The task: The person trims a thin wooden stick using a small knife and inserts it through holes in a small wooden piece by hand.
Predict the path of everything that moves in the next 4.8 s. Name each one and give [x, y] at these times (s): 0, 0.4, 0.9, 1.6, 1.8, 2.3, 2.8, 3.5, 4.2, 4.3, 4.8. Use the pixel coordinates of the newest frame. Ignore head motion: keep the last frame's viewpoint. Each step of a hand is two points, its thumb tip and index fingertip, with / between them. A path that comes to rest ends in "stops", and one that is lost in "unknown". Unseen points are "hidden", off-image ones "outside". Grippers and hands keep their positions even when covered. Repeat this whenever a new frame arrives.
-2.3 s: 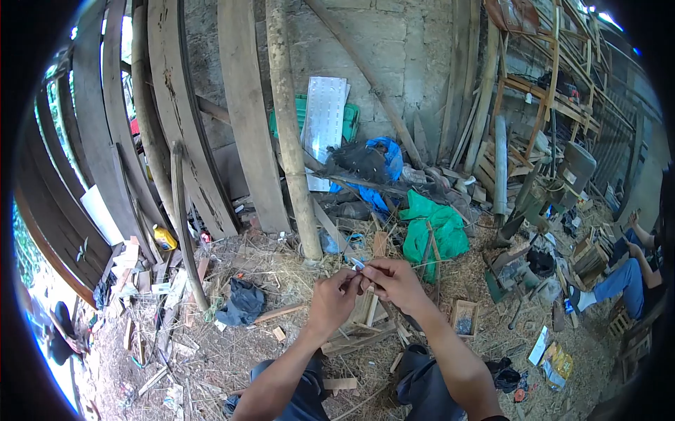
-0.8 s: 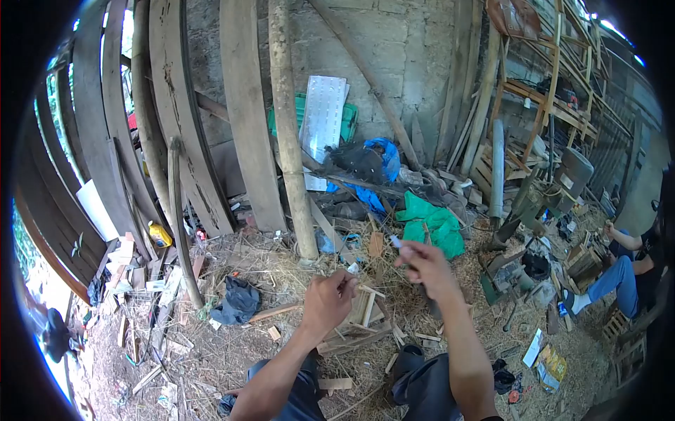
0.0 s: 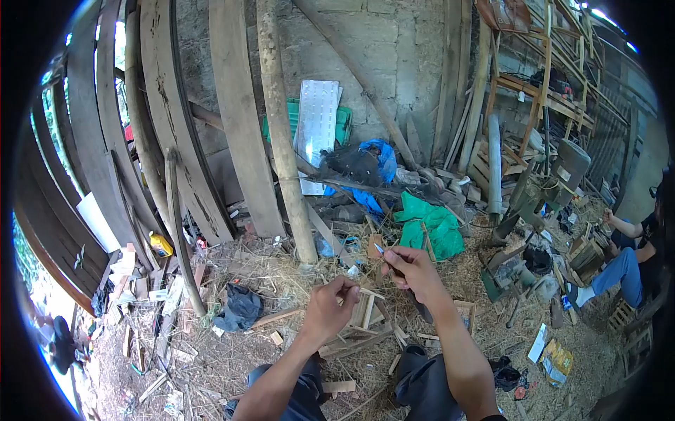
small knife with dark handle: [401, 280] [371, 287] [376, 278] [382, 281] [373, 283] [413, 278] [373, 283] [394, 287] [385, 277] [413, 276] [395, 278]
thin wooden stick: [364, 278] [355, 276] [356, 268] [354, 269] [355, 271] [360, 268] [357, 272] [364, 272] stops
left hand: [355, 288]/[354, 288] [352, 281]/[356, 281] [354, 276]/[355, 278] [347, 275]/[351, 276] [349, 277]/[354, 279] [348, 281]/[355, 284] [348, 277]/[352, 281] [354, 282]/[360, 286] stops
right hand: [388, 253]/[382, 260] [360, 273]/[355, 276] [365, 260]/[362, 267] [367, 262]/[361, 252] [360, 267]/[354, 268] [402, 237]/[394, 241] [363, 265]/[356, 270] [376, 257]/[368, 258] [375, 257]/[370, 265] [401, 238]/[395, 241] [381, 253]/[373, 258]

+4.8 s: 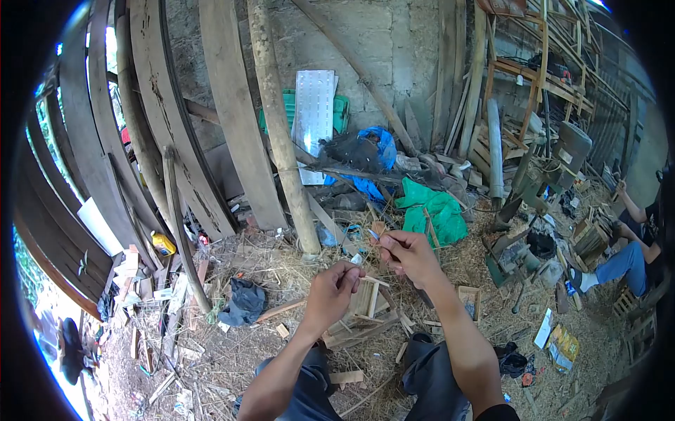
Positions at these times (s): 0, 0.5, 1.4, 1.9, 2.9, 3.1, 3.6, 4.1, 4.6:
small knife with dark handle: [399, 263] [424, 258] [402, 268] [388, 254] [371, 274] [392, 283] [410, 268] [386, 277] [389, 275]
thin wooden stick: [366, 261] [368, 262] [368, 262] [349, 266] [313, 259] [340, 237] [379, 261] [365, 262] [365, 261]
left hand: [355, 272]/[360, 275] [355, 274]/[360, 276] [355, 271]/[361, 277] [346, 261]/[349, 257] [316, 246]/[316, 242] [340, 252]/[342, 248] [368, 275]/[370, 273] [361, 270]/[358, 265] [356, 270]/[356, 267]
right hand: [383, 239]/[375, 244] [414, 220]/[406, 221] [385, 239]/[376, 237] [373, 258]/[378, 245] [350, 284]/[355, 287] [372, 252]/[370, 246] [400, 236]/[390, 236] [373, 259]/[365, 262] [375, 259]/[368, 260]

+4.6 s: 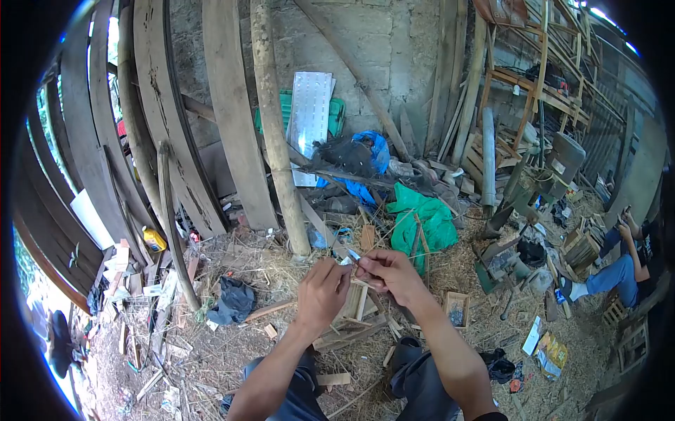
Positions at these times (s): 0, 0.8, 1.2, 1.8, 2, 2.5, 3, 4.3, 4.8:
small knife with dark handle: [378, 279] [390, 277] [411, 269] [416, 264] [384, 273] [425, 271] [372, 280] [421, 266] [454, 256]
thin wooden stick: [354, 264] [355, 261] [368, 263] [365, 259] [357, 262] [335, 251] [395, 261] [371, 263] [356, 258]
left hand: [346, 273]/[346, 269] [347, 278]/[345, 275] [349, 280]/[347, 277] [346, 277]/[343, 274] [345, 272]/[345, 269] [333, 272]/[332, 269] [348, 271]/[348, 264] [341, 281]/[341, 276] [323, 272]/[321, 267]
right hand: [364, 262]/[358, 263] [375, 250]/[371, 253] [401, 237]/[395, 241] [407, 232]/[401, 233] [372, 256]/[367, 258] [421, 227]/[416, 228] [363, 261]/[356, 254] [412, 234]/[404, 236] [456, 223]/[450, 221]

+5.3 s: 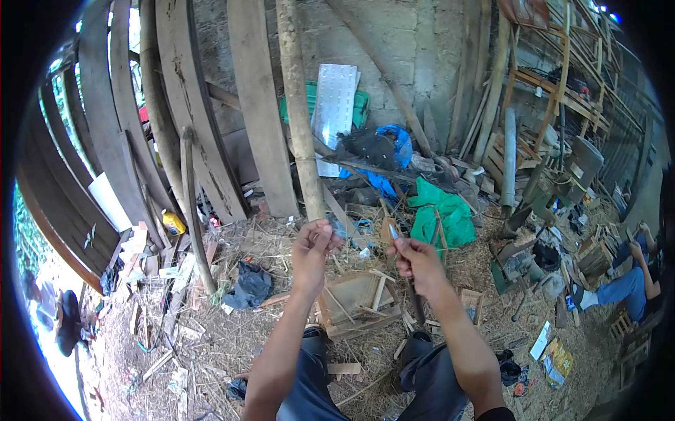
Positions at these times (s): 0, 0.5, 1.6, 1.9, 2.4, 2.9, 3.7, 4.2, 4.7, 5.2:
small knife with dark handle: [407, 272] [400, 270] [439, 254] [402, 264] [428, 259] [417, 272] [422, 267] [412, 265] [420, 267] [423, 262]
thin wooden stick: [335, 232] [345, 230] [392, 245] [382, 256] [394, 252] [386, 258] [390, 256] [388, 259] stops
left hand: [328, 227]/[329, 224] [330, 230]/[334, 225] [374, 264]/[379, 267] [374, 261]/[379, 265] [376, 268]/[381, 272] [376, 267]/[378, 272] [375, 269]/[382, 274] [377, 265]/[382, 273] [378, 268]/[383, 274] [372, 268]/[376, 274]
right hand: [400, 240]/[392, 247] [386, 247]/[382, 239] [432, 223]/[424, 222] [391, 247]/[384, 249] [414, 233]/[407, 237] [404, 240]/[398, 244] [408, 238]/[404, 245] [398, 245]/[396, 250] [405, 238]/[403, 244] [412, 235]/[408, 239]

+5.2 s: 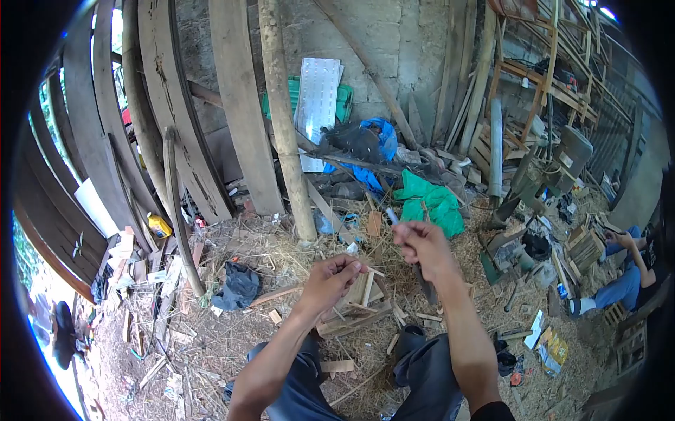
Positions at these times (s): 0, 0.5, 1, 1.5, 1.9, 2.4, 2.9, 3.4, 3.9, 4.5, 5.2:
small knife with dark handle: [412, 257] [386, 271] [375, 261] [387, 237] [379, 241] [385, 237] [373, 243] [363, 251] [362, 250] [362, 250] [371, 243]
thin wooden stick: [373, 256] [363, 253] [362, 252] [368, 249] [364, 251] [367, 247] [362, 251] stops
left hand: [359, 264]/[364, 270] [355, 256]/[358, 261] [352, 257]/[355, 261] [354, 259]/[355, 260] [356, 258]/[355, 258] [357, 258]/[355, 255] [354, 256]/[352, 254] stops
right hand: [399, 228]/[395, 233] [374, 246]/[371, 248] [378, 241]/[377, 241] [387, 236]/[384, 241] [378, 241]/[376, 251] [386, 235]/[383, 248] [373, 243]/[374, 255] [369, 249]/[369, 257] [366, 251]/[366, 257] [368, 248]/[370, 259] [374, 242]/[374, 255]

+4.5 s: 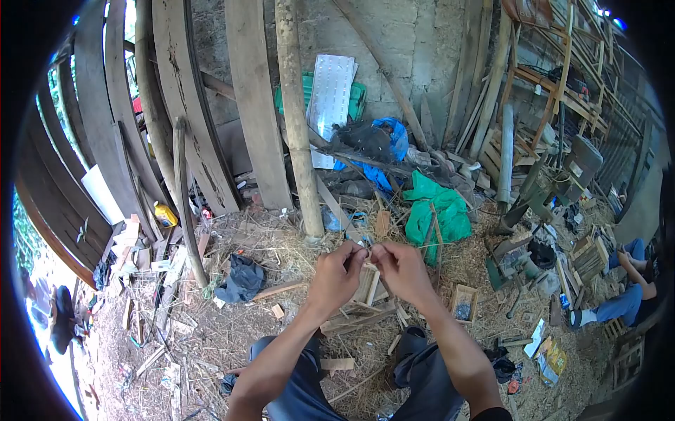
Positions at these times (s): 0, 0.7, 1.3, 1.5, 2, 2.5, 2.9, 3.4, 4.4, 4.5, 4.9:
small knife with dark handle: [372, 248] [381, 242] [396, 237] [405, 272] [413, 269] [406, 265] [419, 261] [399, 271] [428, 257] [423, 265] [419, 266]
thin wooden stick: [369, 249] [370, 246] [370, 244] [374, 244] [380, 253] [378, 253] [384, 251] [372, 254] [385, 251] stops
left hand: [361, 254]/[361, 255] [360, 251]/[358, 252] [358, 252]/[359, 255] [359, 254]/[361, 256] [368, 256]/[371, 268] [369, 257]/[372, 262] [372, 261]/[373, 271] [367, 258]/[370, 266] [366, 259]/[369, 272] stops
right hand: [378, 247]/[379, 258] [384, 241]/[383, 254] [391, 237]/[380, 242] [392, 237]/[381, 235] [398, 238]/[389, 242] [390, 242]/[385, 252] [406, 233]/[400, 239] [387, 247]/[381, 250] [412, 231]/[407, 234] [411, 233]/[404, 235] [403, 233]/[397, 242]

